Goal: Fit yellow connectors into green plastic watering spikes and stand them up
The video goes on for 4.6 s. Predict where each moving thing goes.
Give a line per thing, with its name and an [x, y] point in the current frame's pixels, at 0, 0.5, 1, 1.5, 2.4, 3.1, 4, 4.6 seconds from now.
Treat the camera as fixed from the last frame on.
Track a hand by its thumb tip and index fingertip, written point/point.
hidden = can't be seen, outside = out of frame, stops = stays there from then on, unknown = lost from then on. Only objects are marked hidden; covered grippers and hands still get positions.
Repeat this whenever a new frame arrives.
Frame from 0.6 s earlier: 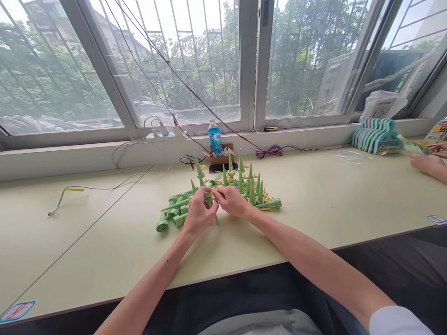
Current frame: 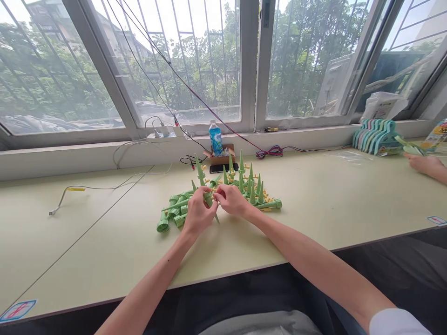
right hand: [215, 195]/[218, 199] [214, 190]/[222, 203] [213, 194]/[220, 201] [212, 194]/[218, 201] [212, 195]/[218, 202] [212, 194]/[224, 204] [212, 196]/[220, 207] [213, 196]/[221, 208]

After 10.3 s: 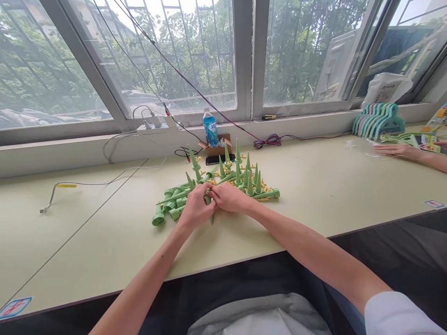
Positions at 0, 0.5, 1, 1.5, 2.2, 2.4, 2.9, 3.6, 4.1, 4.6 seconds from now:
left hand: [213, 200]/[216, 193] [212, 200]/[216, 193] [213, 199]/[215, 192] [214, 196]/[214, 188] [213, 192]/[210, 186] [213, 193]/[211, 186] [212, 192]/[209, 185] [212, 192]/[209, 185] [212, 193]/[210, 186] [214, 194]/[214, 187]
right hand: [209, 193]/[214, 202] [209, 193]/[214, 203] [210, 193]/[214, 203] [208, 188]/[214, 201] [209, 186]/[213, 195] [207, 184]/[215, 198] [209, 186]/[214, 193] stops

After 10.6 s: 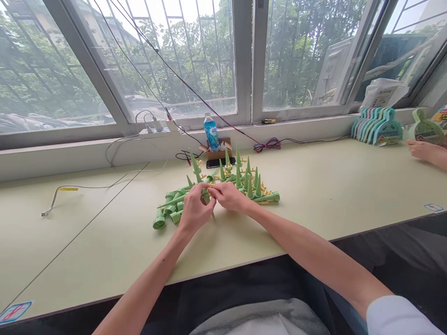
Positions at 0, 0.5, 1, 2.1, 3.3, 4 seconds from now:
left hand: [213, 197]/[212, 190] [212, 195]/[210, 189] [213, 196]/[210, 190] [214, 197]/[213, 191] [214, 198]/[214, 190] [211, 189]/[203, 186]
right hand: [209, 189]/[218, 200] [208, 190]/[214, 196] [209, 190]/[217, 197] [209, 191]/[218, 199] [209, 189]/[216, 202] [205, 186]/[211, 193]

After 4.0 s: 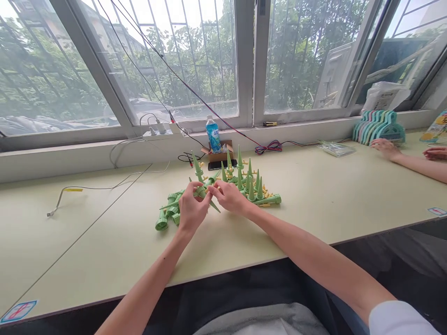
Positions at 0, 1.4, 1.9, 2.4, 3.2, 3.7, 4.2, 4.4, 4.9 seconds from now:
green plastic watering spike: [205, 195] [210, 187] [211, 187] [214, 184] [213, 186] [211, 188] stops
left hand: [213, 191]/[205, 187] [212, 189]/[205, 189] [210, 193]/[205, 190] [217, 197]/[215, 193] [216, 201]/[215, 198] [212, 205]/[214, 201] [214, 203]/[214, 200] [213, 200]/[213, 202] [215, 194]/[214, 196]
right hand: [207, 187]/[213, 195] [213, 179]/[215, 186] [212, 185]/[212, 190] [211, 187]/[215, 193] [211, 190]/[219, 195] [210, 195]/[214, 199] [211, 193]/[215, 198] [211, 191]/[216, 196] [211, 185]/[213, 192]

